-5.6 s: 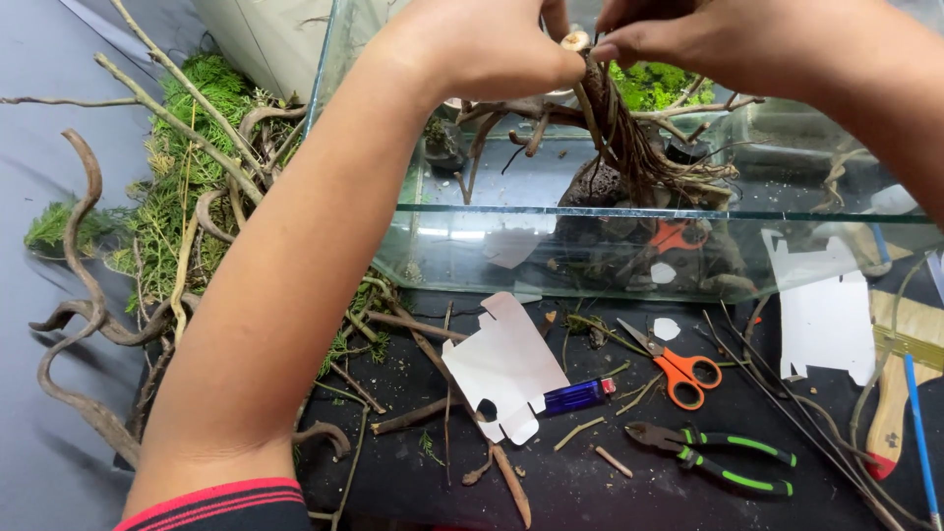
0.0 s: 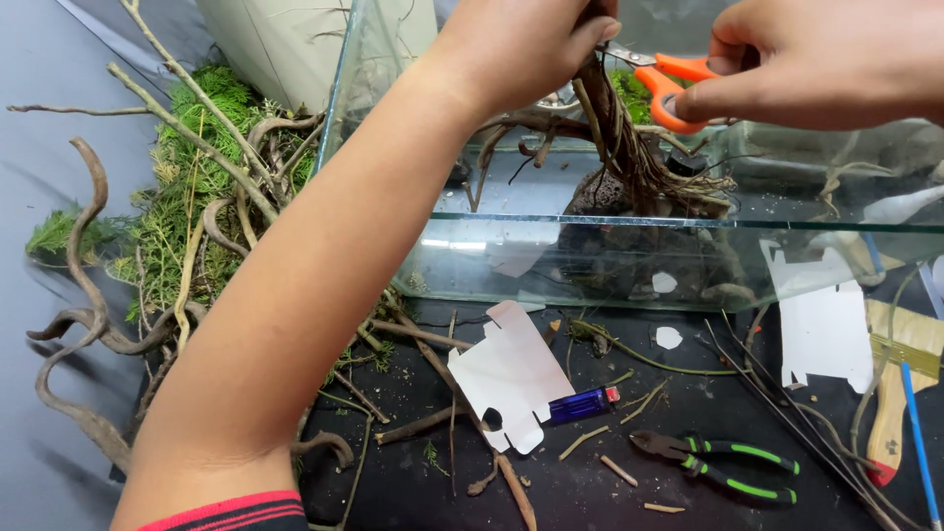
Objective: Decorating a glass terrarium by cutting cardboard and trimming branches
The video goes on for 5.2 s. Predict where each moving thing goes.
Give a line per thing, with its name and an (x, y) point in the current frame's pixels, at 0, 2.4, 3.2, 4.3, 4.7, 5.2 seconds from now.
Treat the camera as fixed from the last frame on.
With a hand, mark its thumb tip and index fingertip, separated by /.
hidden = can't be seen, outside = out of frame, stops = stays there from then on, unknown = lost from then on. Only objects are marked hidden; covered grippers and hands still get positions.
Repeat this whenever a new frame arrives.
orange-handled scissors: (659, 77) (775, 426) (718, 410) (725, 430) (729, 442) (729, 442)
small white cardboard scrap: (667, 338) (667, 338) (667, 338) (667, 363) (667, 377) hidden
right hand: (672, 111)/(758, 98) (780, 454)/(793, 428) (727, 425)/(739, 412) (666, 356)/(663, 328) (668, 391)/(674, 365) (682, 392)/(683, 368)

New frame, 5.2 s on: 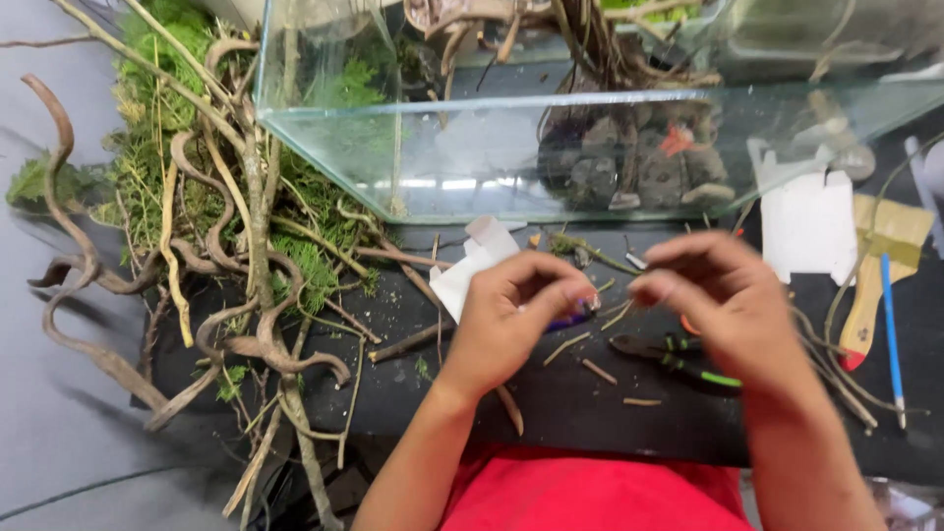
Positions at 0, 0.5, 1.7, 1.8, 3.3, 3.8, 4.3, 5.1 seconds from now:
white cardboard piece with round hole: (472, 268) (472, 268) (392, 280) (382, 279) (398, 278) stops
blue lighter: (572, 314) (572, 314) (572, 314) (572, 314) (599, 285) (677, 268) (667, 272) (647, 270)
short translucent glue stick: hidden hidden (525, 274) (525, 274) (551, 277) (594, 253) (595, 249) (520, 268)
left hand: (581, 286)/(581, 287) (433, 284)/(426, 270) (386, 294)/(379, 287) (372, 292)/(366, 290) (517, 302)/(514, 300) (533, 285)/(538, 276) (595, 268)/(586, 247) (536, 271)/(527, 256)
right hand: (653, 282)/(655, 260) (645, 319)/(650, 303) (624, 280)/(617, 265) (607, 307)/(606, 289) (564, 297)/(558, 281) (603, 270)/(614, 259) (597, 266)/(611, 259) (615, 260)/(629, 262)

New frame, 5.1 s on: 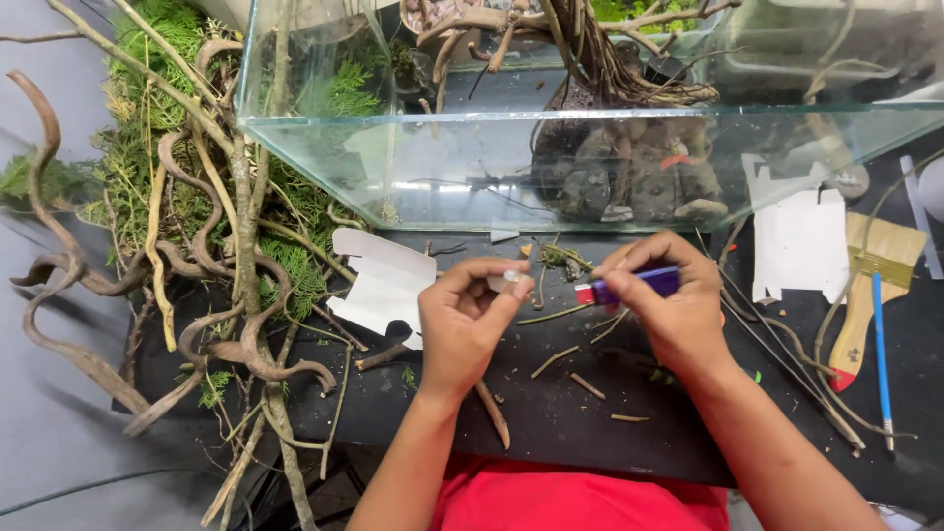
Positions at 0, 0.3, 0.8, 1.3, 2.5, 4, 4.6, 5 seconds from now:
blue lighter: (637, 286) (607, 280) (599, 268) (625, 294) (616, 292) stops
short translucent glue stick: (509, 280) (521, 271) (538, 268) (587, 276) (595, 284) stops
left hand: (526, 284)/(517, 268) (525, 285)/(516, 268) (539, 284)/(527, 264) (579, 294)/(570, 275) (587, 299)/(578, 283) stops
right hand: (607, 274)/(621, 276) (603, 274)/(601, 235) (615, 266)/(584, 243) (636, 273)/(610, 305) (623, 268)/(602, 305) stops

